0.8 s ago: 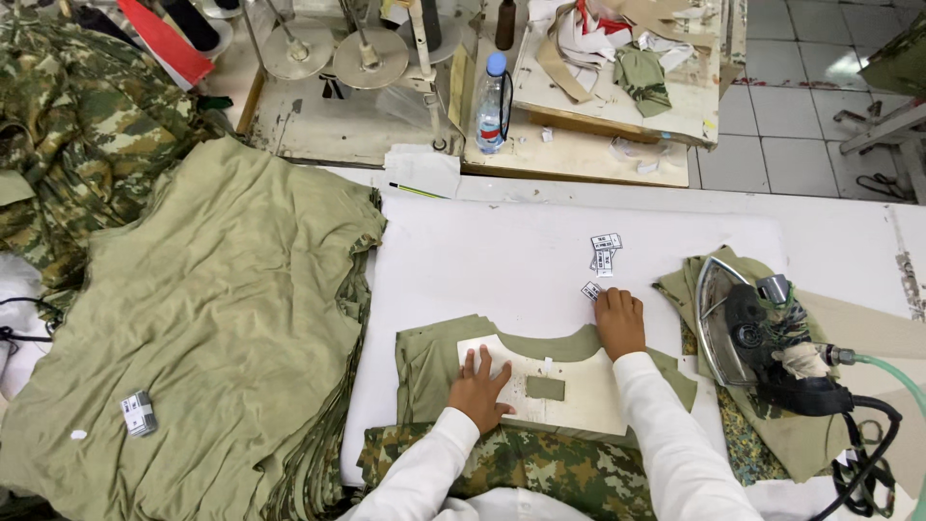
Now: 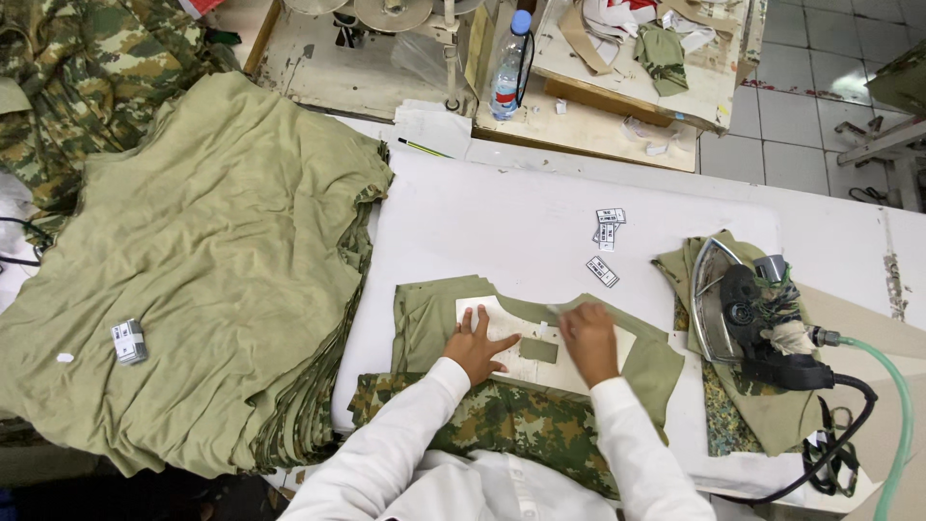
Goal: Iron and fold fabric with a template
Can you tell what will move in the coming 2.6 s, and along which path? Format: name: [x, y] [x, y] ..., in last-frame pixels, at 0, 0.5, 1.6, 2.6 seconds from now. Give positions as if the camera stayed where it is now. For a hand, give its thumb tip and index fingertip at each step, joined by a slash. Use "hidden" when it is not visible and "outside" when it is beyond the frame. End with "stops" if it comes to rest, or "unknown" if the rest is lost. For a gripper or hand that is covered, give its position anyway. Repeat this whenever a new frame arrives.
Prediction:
steam iron with green hose: [750, 316] [750, 316] [612, 331] [547, 323]
small printed label: [564, 310] [536, 347] [528, 345] [528, 345]
white cardboard template: [541, 349] [541, 349] [541, 349] [506, 342]
left hand: [506, 370]/[517, 333] [504, 368]/[525, 336] [502, 367]/[522, 340] [477, 327]/[456, 297]
right hand: [562, 319]/[565, 323] [547, 363]/[543, 349] [631, 333]/[646, 313] [548, 294]/[573, 295]

